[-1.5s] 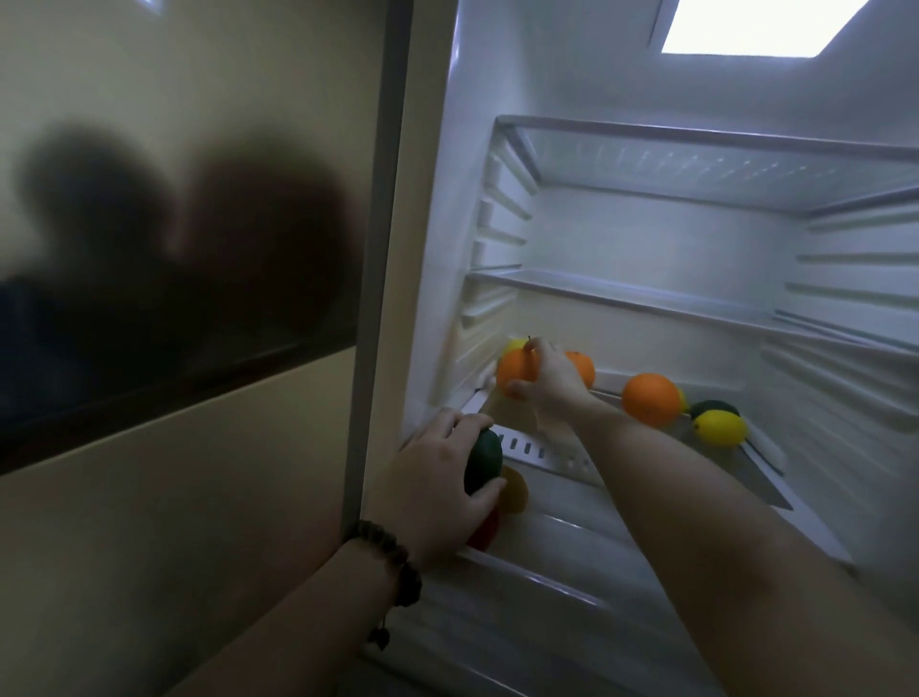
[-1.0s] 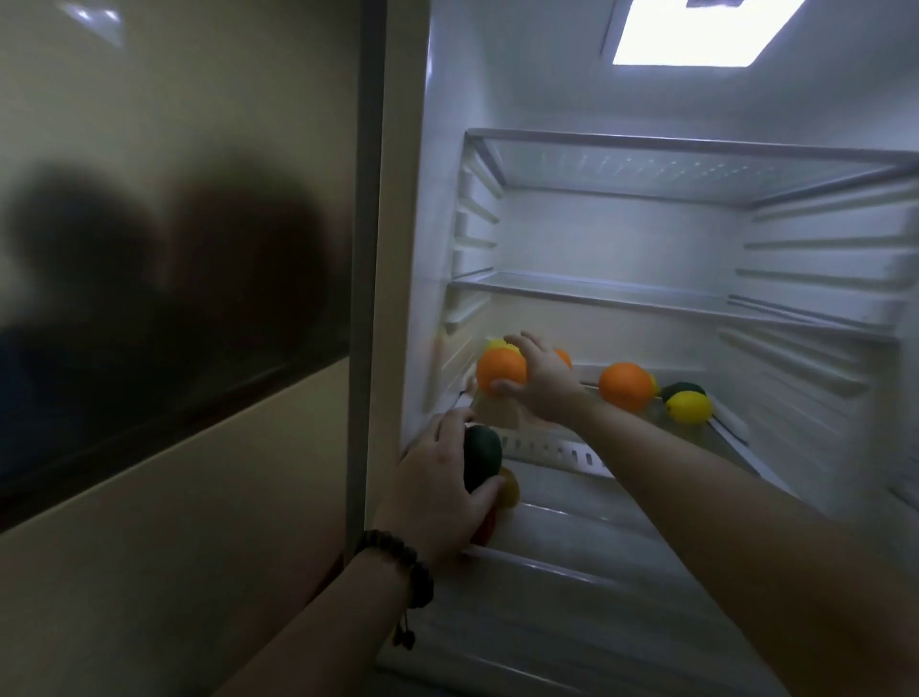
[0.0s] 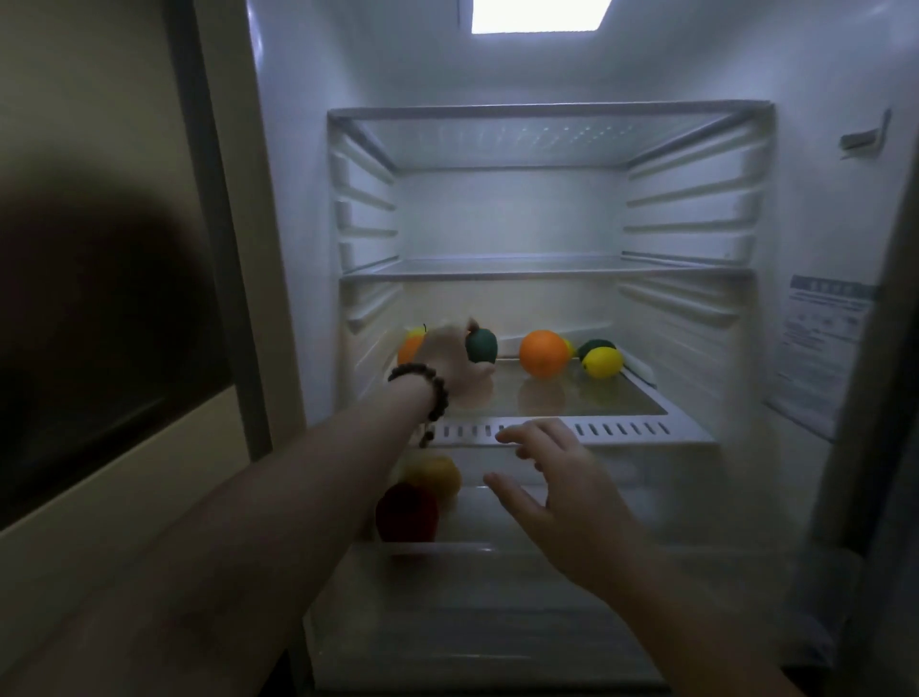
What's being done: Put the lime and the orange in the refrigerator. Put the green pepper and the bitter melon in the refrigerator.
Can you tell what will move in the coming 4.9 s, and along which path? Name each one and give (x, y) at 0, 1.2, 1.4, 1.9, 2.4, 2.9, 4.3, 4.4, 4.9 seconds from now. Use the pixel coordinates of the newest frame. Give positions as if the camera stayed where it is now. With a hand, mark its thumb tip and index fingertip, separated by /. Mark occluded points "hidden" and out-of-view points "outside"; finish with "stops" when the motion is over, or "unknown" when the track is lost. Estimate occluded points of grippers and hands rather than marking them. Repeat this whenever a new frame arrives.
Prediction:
dark green lime: (481, 346) (501, 364) stops
left hand: (492, 365)/(476, 329) (499, 352)/(478, 313) (484, 364)/(461, 320) (462, 484)/(431, 414) outside/(626, 590) unknown
right hand: (482, 470)/(487, 424) (481, 472)/(486, 437) (482, 475)/(488, 439) (512, 507)/(523, 459) outside/(807, 670) unknown

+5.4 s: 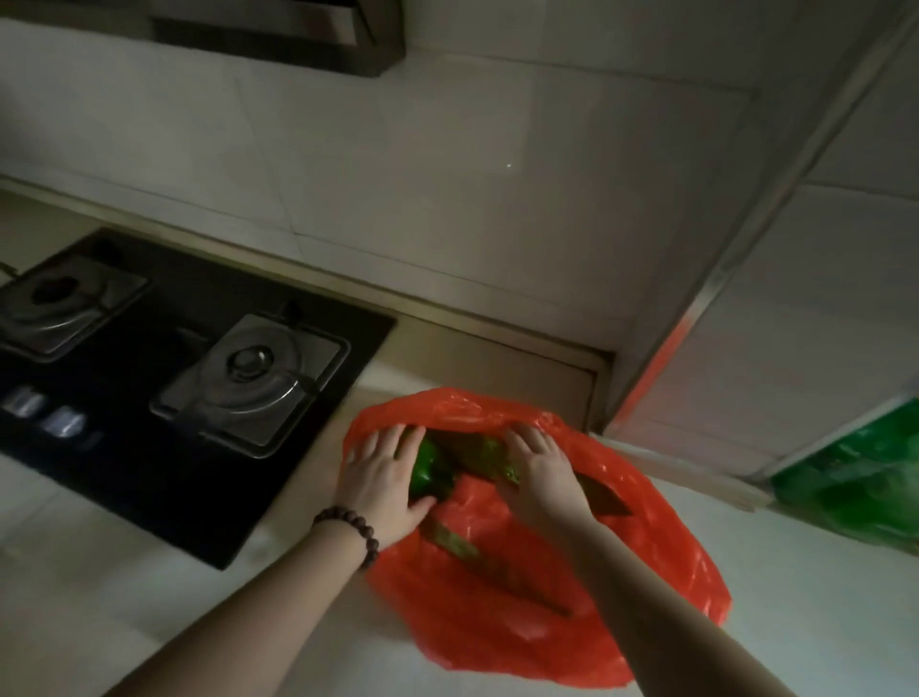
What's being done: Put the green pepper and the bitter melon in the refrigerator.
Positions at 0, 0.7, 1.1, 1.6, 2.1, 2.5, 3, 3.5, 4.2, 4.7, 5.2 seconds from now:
green bell pepper: (427, 469) (435, 472) (420, 451) (356, 420) (259, 424) outside hidden hidden hidden hidden hidden
bitter melon: (524, 469) (523, 465) (525, 458) (512, 480) (418, 455) outside hidden hidden hidden hidden hidden
left hand: (438, 490)/(422, 417) (442, 505)/(440, 430) (436, 479)/(411, 403) (379, 447)/(339, 373) (290, 449)/(224, 374) outside unknown
right hand: (495, 470)/(501, 419) (488, 471)/(485, 418) (507, 463)/(499, 416) (519, 503)/(507, 473) (399, 463)/(401, 400) outside unknown

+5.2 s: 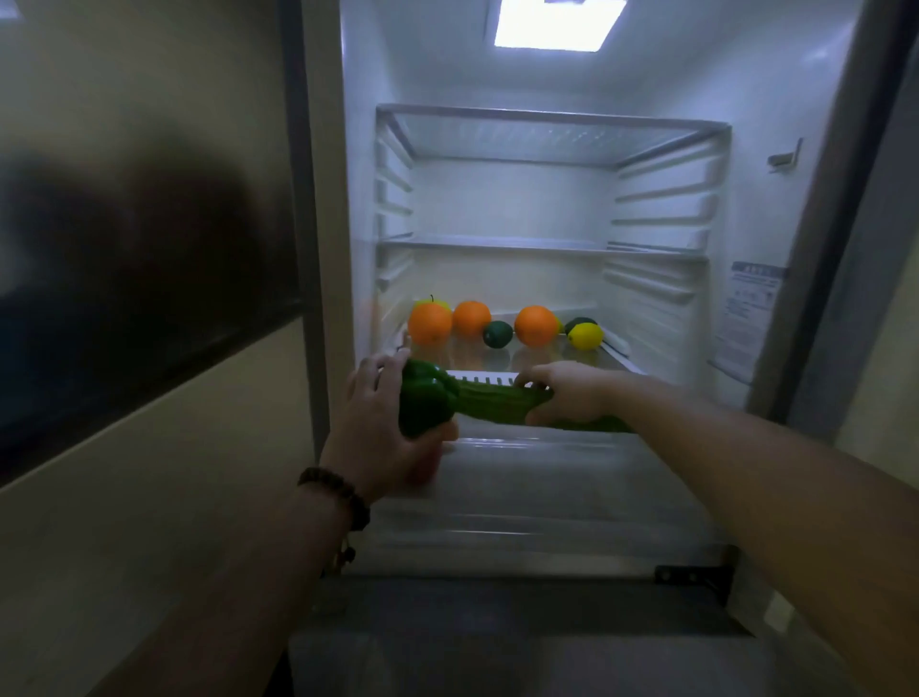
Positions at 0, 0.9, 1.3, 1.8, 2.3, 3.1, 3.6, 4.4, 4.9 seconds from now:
green bell pepper: (425, 398) (423, 401) (442, 376) (486, 414) (485, 444) (468, 443) (468, 443) hidden hidden
bitter melon: (524, 405) (558, 432) (558, 432) (558, 432) (558, 432) (558, 432) (558, 432) hidden hidden
clear plastic crisper drawer: (538, 489) (538, 489) (538, 489) (550, 498) (543, 496) (547, 493) (501, 500) hidden hidden
left hand: (456, 423)/(410, 350) (453, 433)/(406, 360) (467, 412)/(438, 334) (490, 441)/(496, 390) (473, 461)/(498, 429) (499, 398)/(499, 358) (670, 446)/(652, 389) unknown
right hand: (525, 417)/(511, 380) (533, 445)/(519, 419) (497, 439)/(494, 416) (532, 466)/(543, 451) (531, 465)/(542, 451) (528, 466)/(540, 448) (670, 481)/(690, 448) unknown

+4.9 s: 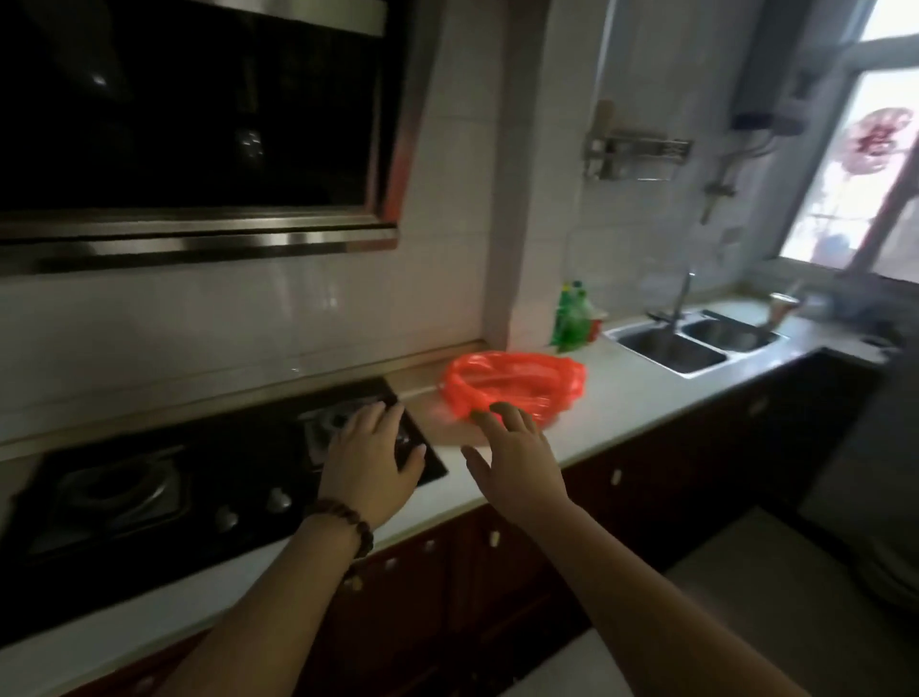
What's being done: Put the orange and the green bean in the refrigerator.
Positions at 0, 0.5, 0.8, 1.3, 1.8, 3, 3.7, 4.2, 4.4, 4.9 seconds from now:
small orange: hidden hidden hidden hidden hidden (490, 407) (497, 374) (498, 416) (511, 460) outside
green bean pod: hidden hidden (526, 400) (526, 400) (526, 400) (513, 401) (517, 357) (481, 384) (479, 418) (393, 599)
left hand: (423, 440)/(400, 397) (544, 416)/(525, 380) (552, 376)/(532, 352) (546, 356)/(528, 340) (514, 365)/(497, 360) (506, 407)/(470, 400) (513, 373)/(477, 364) (507, 408)/(477, 412) (515, 447)/(493, 460) (464, 673)/outside
right hand: (465, 445)/(471, 407) (569, 426)/(574, 396) (574, 377)/(574, 358) (569, 355)/(566, 340) (542, 365)/(531, 356) (521, 398)/(511, 396) (521, 355)/(514, 354) (491, 384)/(474, 379) (484, 414)/(469, 412) (405, 579)/(383, 579)

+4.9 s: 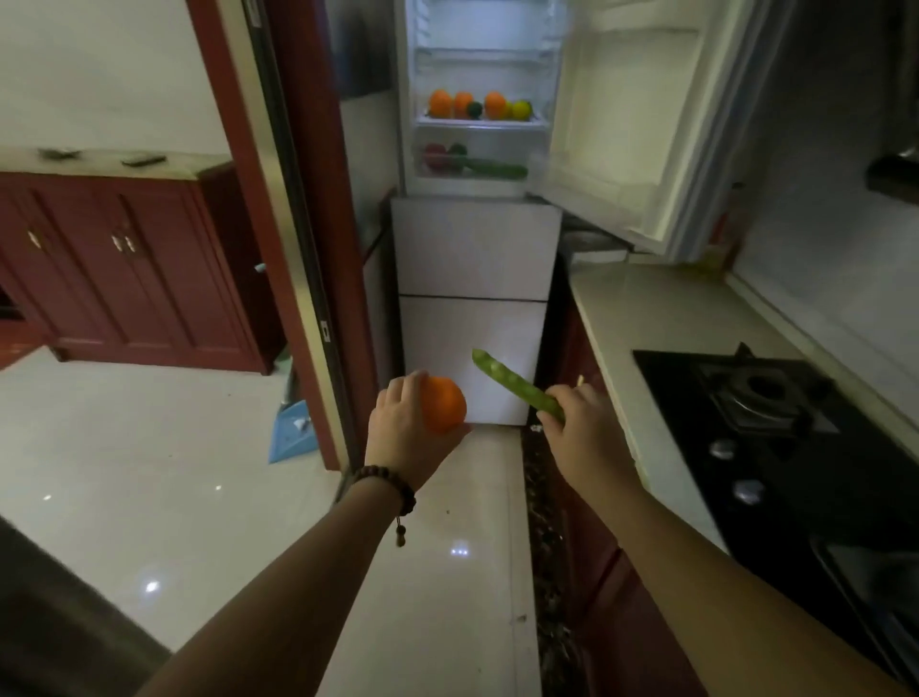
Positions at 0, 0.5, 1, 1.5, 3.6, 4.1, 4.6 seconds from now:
small orange: (441, 405) (396, 278) (426, 191) (434, 141) (463, 102) stops
green bean pod: (524, 389) (464, 273) (480, 200) (491, 127) (481, 160) stops
clear plastic crisper drawer: (475, 162) (475, 162) (475, 162) (475, 162) (474, 136) stops
left hand: (468, 424)/(426, 371) (415, 289)/(384, 254) (442, 199)/(417, 173) (447, 151)/(428, 123) (465, 110)/(464, 93) (466, 112)/(463, 97) (471, 94)/(467, 82)
right hand: (540, 410)/(546, 398) (471, 280)/(478, 273) (486, 206)/(490, 199) (498, 131)/(500, 125) (487, 114)/(490, 123) stops

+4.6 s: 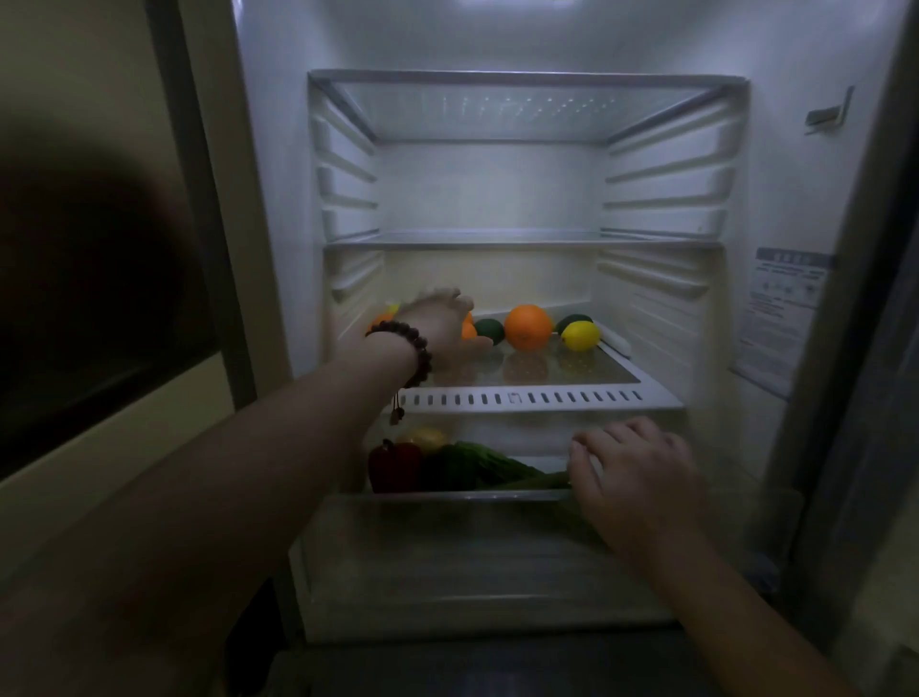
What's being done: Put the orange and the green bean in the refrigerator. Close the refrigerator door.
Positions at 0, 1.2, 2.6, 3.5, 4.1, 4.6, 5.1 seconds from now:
clear plastic crisper drawer: (546, 558) (539, 526) (510, 466) hidden hidden hidden hidden
refrigerator door: outside outside outside outside outside outside (774, 440)
left hand: (489, 336)/(470, 301) (496, 495)/(378, 448) (462, 464)/(401, 405) unknown
right hand: (578, 442)/(575, 454) (540, 509)/(661, 458) (547, 459)/(606, 416) unknown

